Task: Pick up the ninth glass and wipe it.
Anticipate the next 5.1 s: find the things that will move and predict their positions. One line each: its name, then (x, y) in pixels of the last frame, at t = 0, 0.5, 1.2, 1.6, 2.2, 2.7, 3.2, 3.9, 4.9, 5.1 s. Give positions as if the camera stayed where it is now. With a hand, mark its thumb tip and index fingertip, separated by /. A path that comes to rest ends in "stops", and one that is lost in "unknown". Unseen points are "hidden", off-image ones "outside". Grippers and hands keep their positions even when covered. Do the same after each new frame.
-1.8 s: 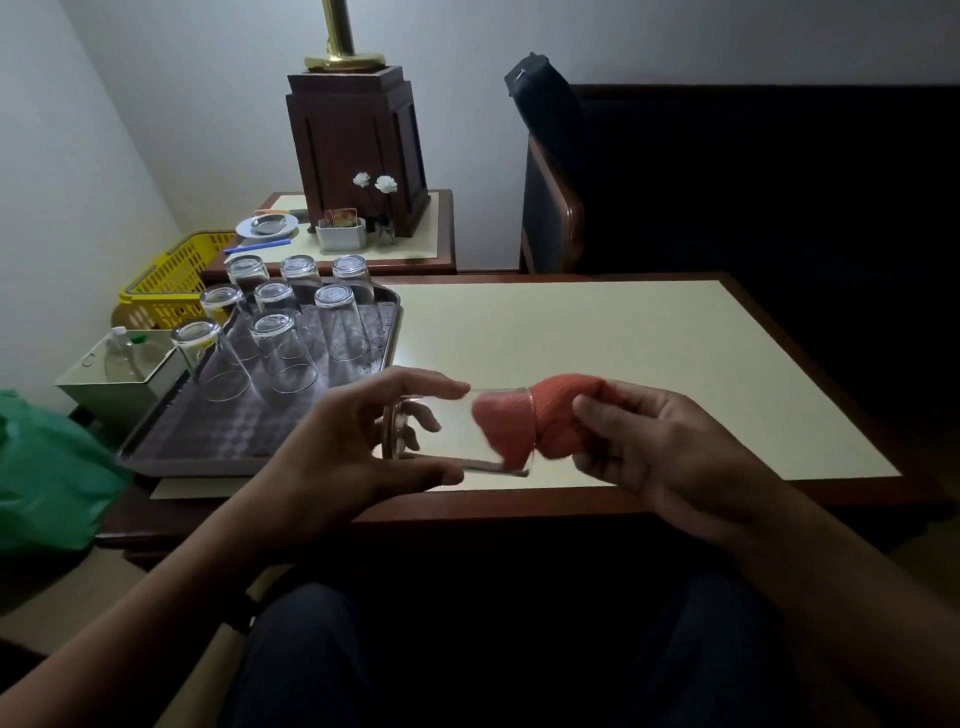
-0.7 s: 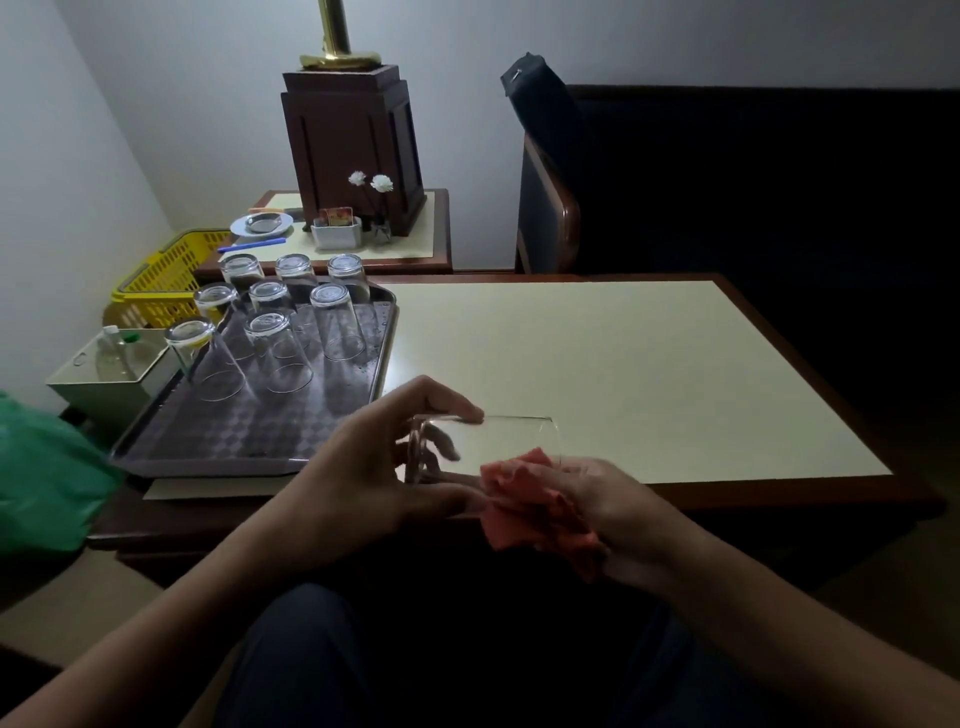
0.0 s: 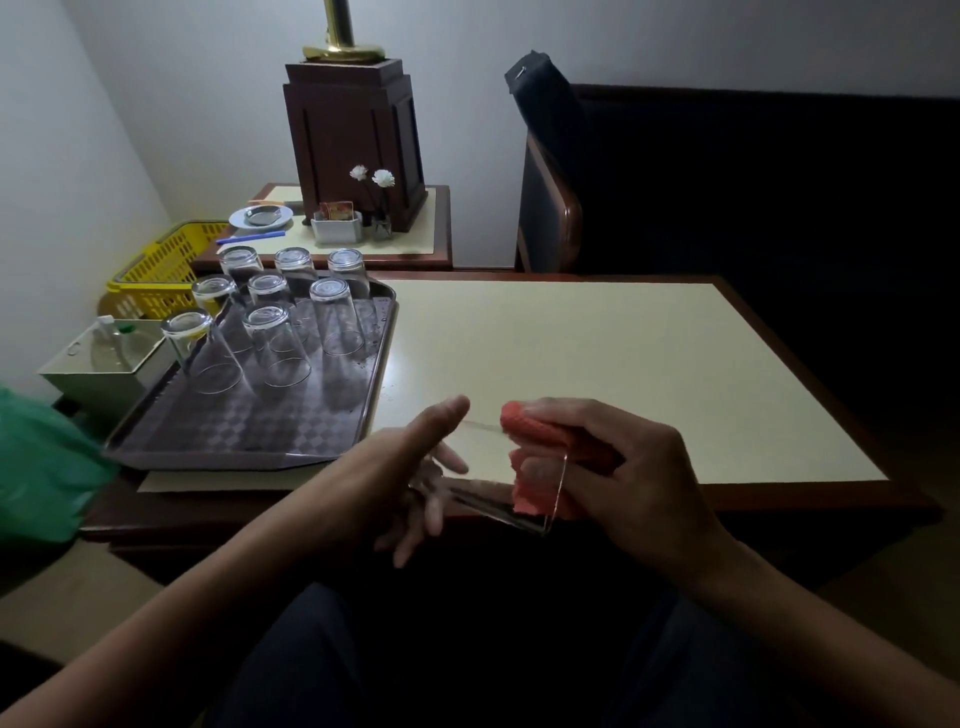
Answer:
clear drinking glass: (492, 473) (506, 462) (497, 508) (481, 494) (503, 496) (499, 500) (478, 450) (466, 459) (489, 463) (505, 470)
red cloth: (552, 455) (551, 459) (548, 481) (534, 472) (544, 480) (544, 474) (531, 458) (513, 486) (532, 476) (548, 490)
left hand: (473, 406)/(463, 475) (471, 421)/(472, 443) (478, 444)/(475, 523) (464, 413)/(446, 520) (481, 429)/(480, 505) (479, 436)/(484, 526) (455, 399)/(486, 428) (499, 482)/(477, 462) (475, 454)/(458, 442) (490, 499)/(475, 439)
right hand: (529, 465)/(524, 413) (541, 461)/(526, 406) (529, 477)/(513, 433) (523, 474)/(498, 428) (525, 471)/(511, 432) (525, 477)/(511, 437) (529, 466)/(506, 397) (507, 481)/(502, 390) (497, 540)/(485, 433) (514, 484)/(498, 439)

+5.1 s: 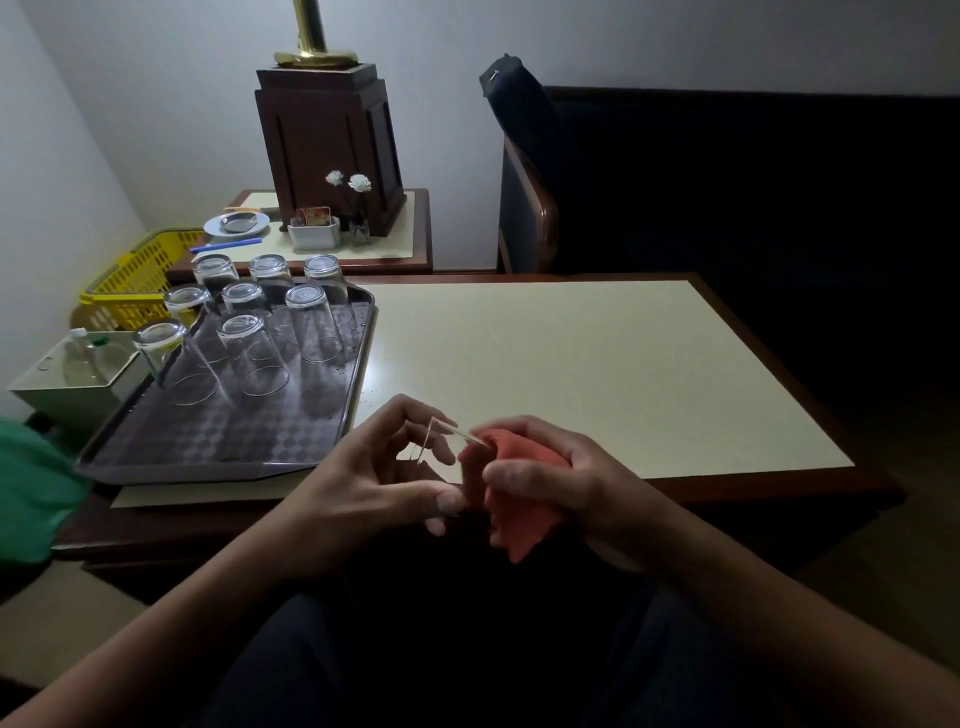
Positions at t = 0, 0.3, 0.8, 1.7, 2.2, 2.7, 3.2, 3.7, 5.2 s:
clear drinking glass: (477, 471) (474, 478) (468, 493) (475, 485) (486, 470) (503, 478) (478, 430) (464, 429) (484, 479)
red cloth: (519, 489) (504, 481) (515, 489) (525, 480) (527, 471) (539, 485) (537, 444) (555, 427) (524, 475)
left hand: (461, 500)/(448, 441) (452, 414)/(459, 475) (458, 445)/(454, 469) (455, 444)/(457, 476) (454, 456)/(459, 446) (484, 510)/(467, 441) (475, 470)/(425, 423) (457, 485)/(419, 406) (494, 482)/(476, 450)
right hand: (484, 484)/(471, 441) (480, 525)/(459, 445) (487, 538)/(461, 432) (500, 522)/(476, 433) (481, 496)/(484, 411) (502, 511)/(486, 440) (515, 419)/(514, 417) (527, 414)/(519, 399) (520, 403)/(489, 432)

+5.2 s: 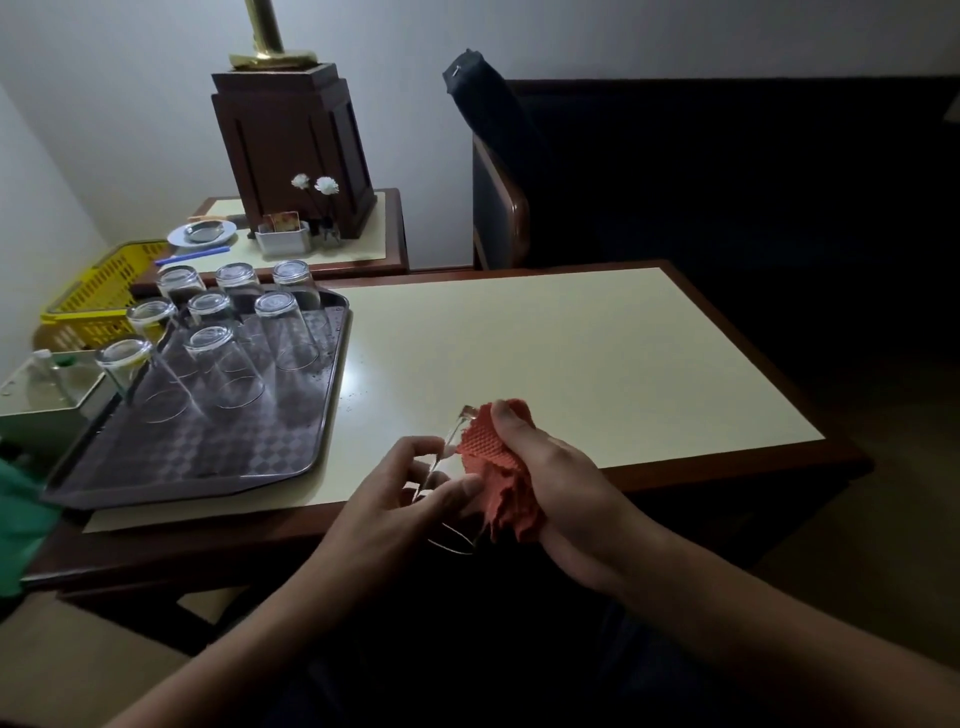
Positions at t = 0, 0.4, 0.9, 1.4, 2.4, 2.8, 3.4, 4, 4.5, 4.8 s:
clear drinking glass: (462, 477) (398, 450) (464, 460) (465, 496) (475, 475) (456, 447) (388, 475) (417, 481) (463, 488) (442, 466)
red cloth: (502, 470) (442, 479) (508, 487) (504, 476) (509, 488) (504, 518) (462, 551) (457, 492) (510, 498) (519, 486)
left hand: (472, 479)/(453, 448) (396, 402)/(446, 443) (460, 492)/(443, 422) (441, 477)/(449, 462) (441, 488)/(446, 438) (435, 471)/(449, 427) (383, 419)/(420, 454) (419, 457)/(404, 456) (438, 537)/(451, 448) (435, 505)/(440, 446)
right hand: (493, 399)/(466, 429) (431, 511)/(439, 407) (467, 453)/(480, 454) (469, 475)/(466, 447) (475, 470)/(468, 453) (452, 476)/(446, 514) (444, 552)/(418, 528) (459, 469)/(434, 426) (481, 440)/(440, 508) (491, 473)/(475, 489)

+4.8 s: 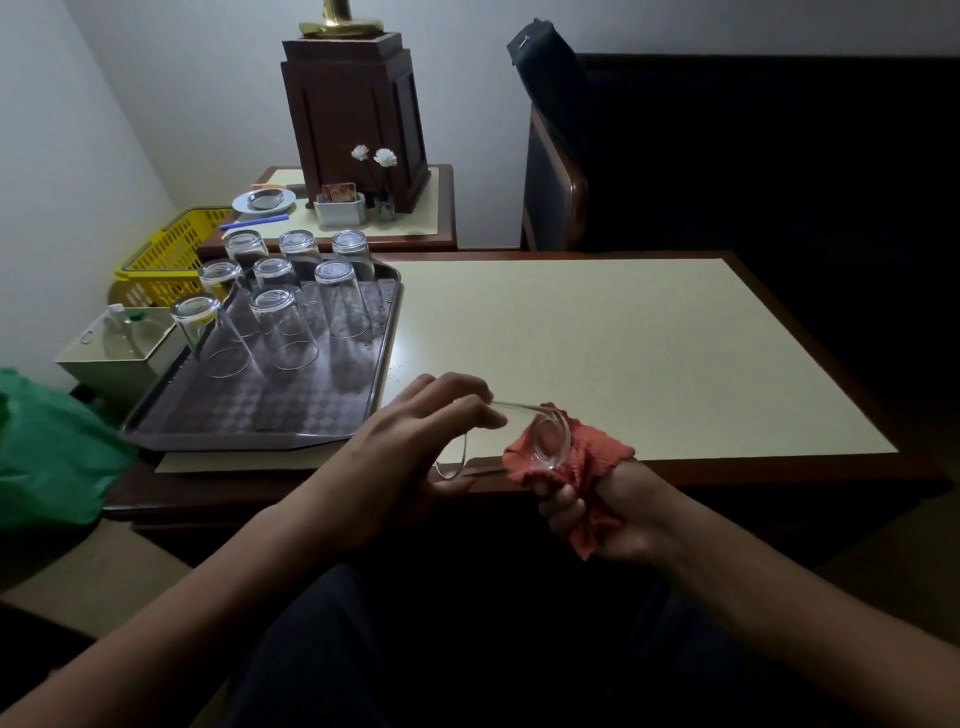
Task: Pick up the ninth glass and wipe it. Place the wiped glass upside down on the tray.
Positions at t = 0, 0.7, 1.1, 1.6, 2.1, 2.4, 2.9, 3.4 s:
clear drinking glass: (499, 440) (383, 358) (339, 340) (340, 325) stops
red cloth: (570, 468) (574, 434) (549, 431) (511, 400) (518, 392) (518, 396) (484, 420) (496, 344)
left hand: (488, 478)/(497, 420) (403, 374)/(398, 376) (362, 360)/(325, 337) (368, 343)/(328, 327) (399, 359)/(380, 344) (493, 371)/(481, 370) (476, 367)/(471, 360) (447, 367)/(454, 357)
right hand: (542, 453)/(526, 467) (572, 397)/(557, 400) (561, 399)/(546, 395) (528, 377)/(513, 367) (538, 360)/(530, 356) (539, 357)/(518, 362) (552, 411)/(536, 408) (547, 356)/(527, 348)

